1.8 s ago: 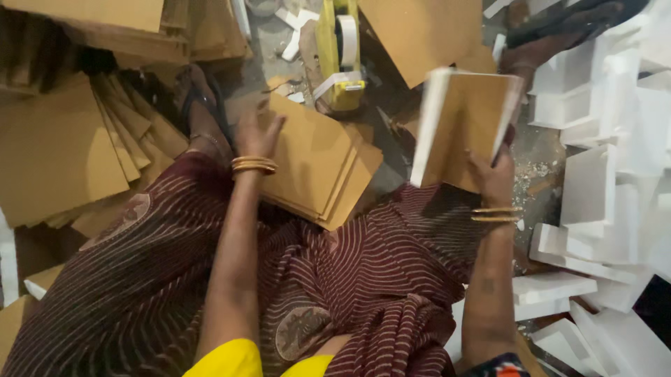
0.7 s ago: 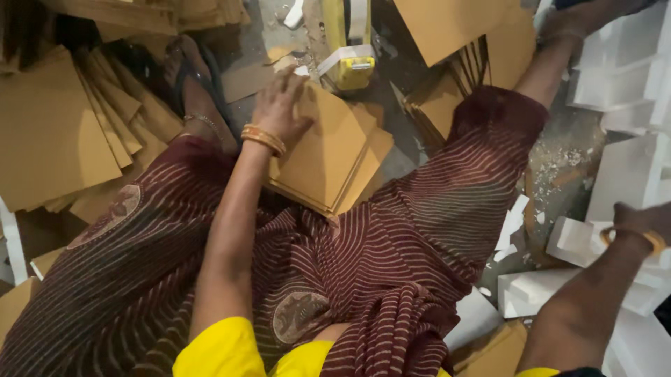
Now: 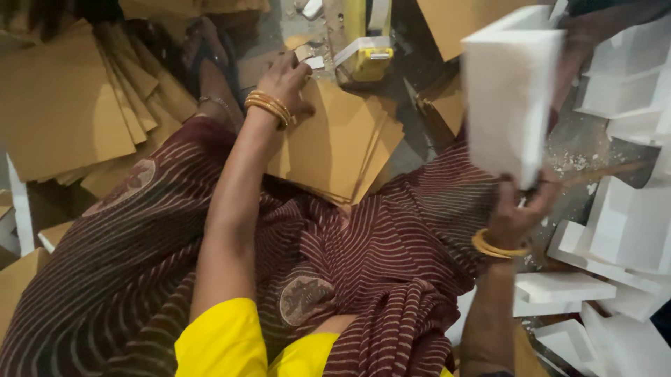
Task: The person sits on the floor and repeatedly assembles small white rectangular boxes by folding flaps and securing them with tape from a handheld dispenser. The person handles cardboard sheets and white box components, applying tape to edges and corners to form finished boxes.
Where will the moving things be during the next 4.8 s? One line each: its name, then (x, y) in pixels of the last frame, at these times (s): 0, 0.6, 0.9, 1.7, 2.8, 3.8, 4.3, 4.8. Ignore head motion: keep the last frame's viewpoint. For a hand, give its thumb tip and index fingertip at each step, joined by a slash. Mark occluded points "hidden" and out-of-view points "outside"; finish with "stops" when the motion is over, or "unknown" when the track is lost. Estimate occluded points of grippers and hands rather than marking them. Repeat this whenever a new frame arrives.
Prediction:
white L-shaped foam piece: (511, 96) (409, 121) (323, 176) (527, 109) (323, 160) (343, 119) (343, 114) (353, 105)
brown cardboard sheet: (325, 136) (321, 137) (324, 112) (335, 128) (318, 102) hidden hidden hidden
left hand: (310, 111)/(310, 73) (304, 116)/(290, 82) (295, 107)/(289, 73) (337, 159)/(333, 122) (293, 98)/(294, 83) (347, 115)/(353, 84) (355, 114)/(365, 78) (339, 107)/(324, 79)
right hand: (505, 181)/(531, 166) (419, 187)/(437, 175) (373, 211)/(367, 196) (511, 197)/(526, 180) (373, 182)/(358, 167) (386, 135)/(412, 82) (367, 120)/(386, 90) (372, 114)/(398, 79)

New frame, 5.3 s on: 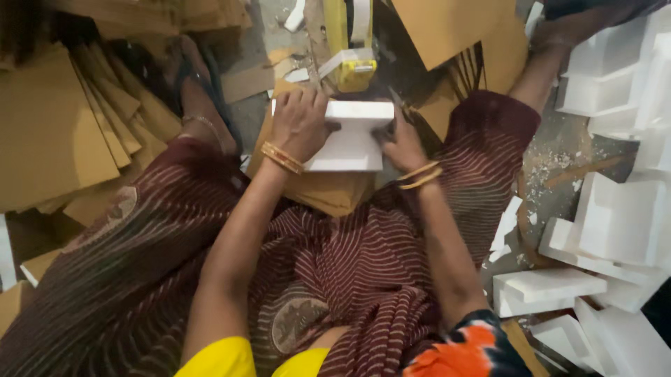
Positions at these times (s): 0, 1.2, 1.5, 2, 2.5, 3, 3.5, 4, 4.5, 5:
white L-shaped foam piece: (340, 134) (344, 132) (344, 130) (345, 130) (345, 131) (346, 131) (348, 129) (344, 127) (344, 102) (341, 100)
brown cardboard sheet: (446, 26) (446, 26) (453, 5) outside (456, 14) (453, 9) (444, 6) (435, 13) (321, 155) (329, 138)
left hand: (339, 126)/(326, 94) (341, 126)/(326, 103) (342, 126)/(326, 103) (341, 126)/(327, 103) (342, 126)/(328, 102) (342, 126)/(328, 103) (344, 124)/(330, 100) (340, 121)/(328, 88) (338, 115)/(328, 95) (324, 124)/(322, 92)

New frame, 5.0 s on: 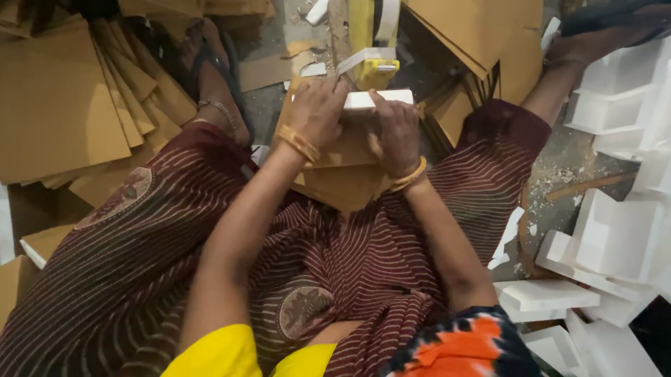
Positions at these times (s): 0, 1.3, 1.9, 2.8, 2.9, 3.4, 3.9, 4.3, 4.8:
white L-shaped foam piece: (359, 101) (357, 109) (336, 107) (347, 101) (346, 103) (346, 103) (347, 106) (350, 104) (349, 99)
left hand: (339, 123)/(340, 92) (322, 124)/(317, 100) (328, 117)/(331, 91) (337, 109)/(339, 90) (336, 109)/(339, 87) (335, 109)/(341, 93) (333, 109)/(340, 89) (335, 110)/(342, 89) (334, 115)/(343, 90)
right hand: (369, 130)/(373, 97) (372, 125)/(412, 86) (359, 129)/(378, 94) (378, 131)/(374, 131) (379, 130)/(375, 131) (390, 121)/(393, 110) (379, 81)/(372, 88) (381, 83)/(377, 87) (380, 82)/(382, 90)

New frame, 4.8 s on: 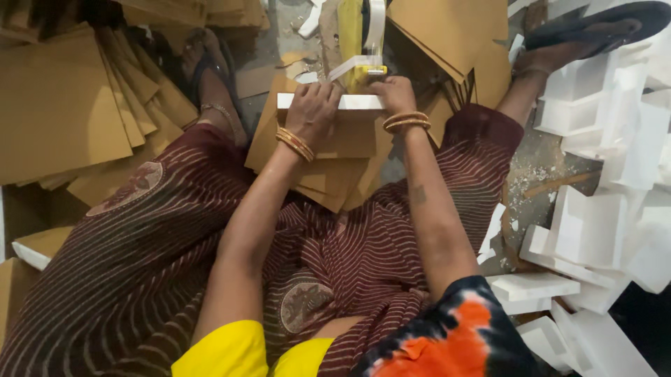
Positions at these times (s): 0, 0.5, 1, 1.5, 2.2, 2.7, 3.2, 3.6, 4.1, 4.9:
white L-shaped foam piece: (344, 102) (355, 117) (358, 117) (381, 113) (397, 108) (392, 107) (373, 113) (383, 115) (382, 118) (386, 114)
brown cardboard sheet: (346, 136) (353, 149) (356, 150) (373, 143) (378, 138) (378, 136) (374, 144) (377, 146) (379, 145) (383, 149)
left hand: (330, 115)/(339, 91) (344, 122)/(350, 109) (342, 118)/(349, 104) (332, 113)/(337, 96) (343, 110)/(351, 88) (358, 119)/(348, 93) (349, 125)/(346, 97) (354, 125)/(349, 101) (354, 128)/(348, 106) (362, 122)/(361, 92)
right hand: (372, 87)/(374, 94) (386, 119)/(380, 115) (388, 135)/(391, 117) (423, 82)/(416, 72) (364, 131)/(360, 128) (363, 133)/(363, 127) (379, 103)/(380, 102) (372, 88)/(376, 100) (367, 103)/(373, 107) (398, 134)/(396, 102)

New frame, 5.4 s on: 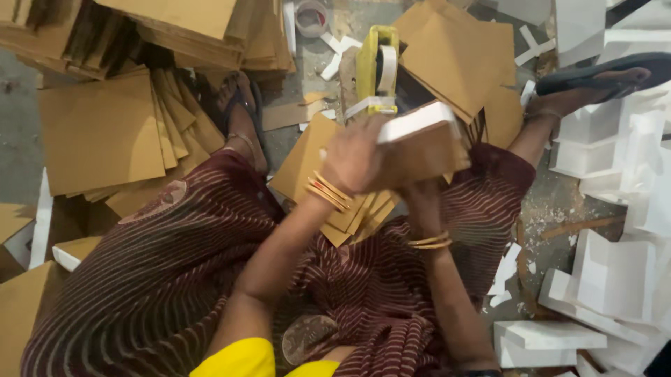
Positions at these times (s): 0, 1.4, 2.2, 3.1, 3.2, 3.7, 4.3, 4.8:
white L-shaped foam piece: (413, 121) (358, 133) (356, 135) (359, 140) (361, 142) (366, 151) (385, 141) (385, 141)
brown cardboard sheet: (417, 155) (357, 164) (358, 165) (359, 168) (360, 169) (362, 180) (377, 170) (377, 169)
left hand: (375, 145)/(384, 119) (347, 138)/(351, 126) (345, 139)/(352, 124) (348, 141)/(354, 125) (348, 146)/(357, 127) (353, 151)/(361, 136) (328, 136)/(341, 125) (346, 142)/(347, 125)
right hand: (400, 181)/(407, 167) (382, 155)/(380, 154) (398, 142)/(401, 134) (382, 127)/(382, 133) (385, 132)/(384, 135) (405, 139)/(404, 132) (448, 151)/(434, 133) (388, 115)/(388, 119)

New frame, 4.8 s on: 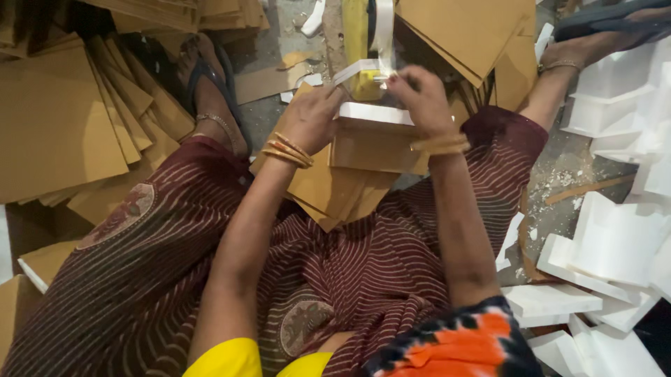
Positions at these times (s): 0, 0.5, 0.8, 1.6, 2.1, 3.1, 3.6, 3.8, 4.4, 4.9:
white L-shaped foam piece: (386, 114) (405, 111) (404, 110) (402, 122) (398, 123) (399, 138) (419, 104) (415, 114) (342, 30) hidden
brown cardboard sheet: (377, 147) (400, 139) (405, 137) (396, 156) (392, 156) (395, 172) (414, 152) (409, 158) (420, 44) hidden
left hand: (341, 117)/(342, 97) (351, 116)/(355, 94) (368, 120)/(356, 98) (364, 134)/(362, 109) (360, 130)/(364, 106) (357, 139)/(360, 124) (383, 142)/(371, 97) (384, 135)/(377, 99) (332, 116)/(315, 90) (317, 129)/(291, 91)
right hand: (389, 83)/(389, 88) (367, 132)/(363, 128) (366, 133)/(361, 126) (419, 134)/(421, 117) (381, 84)/(378, 94) (405, 115)/(413, 111) (444, 152)/(446, 114) (438, 167)/(449, 122) (488, 136)/(497, 123) (539, 142)/(552, 125)

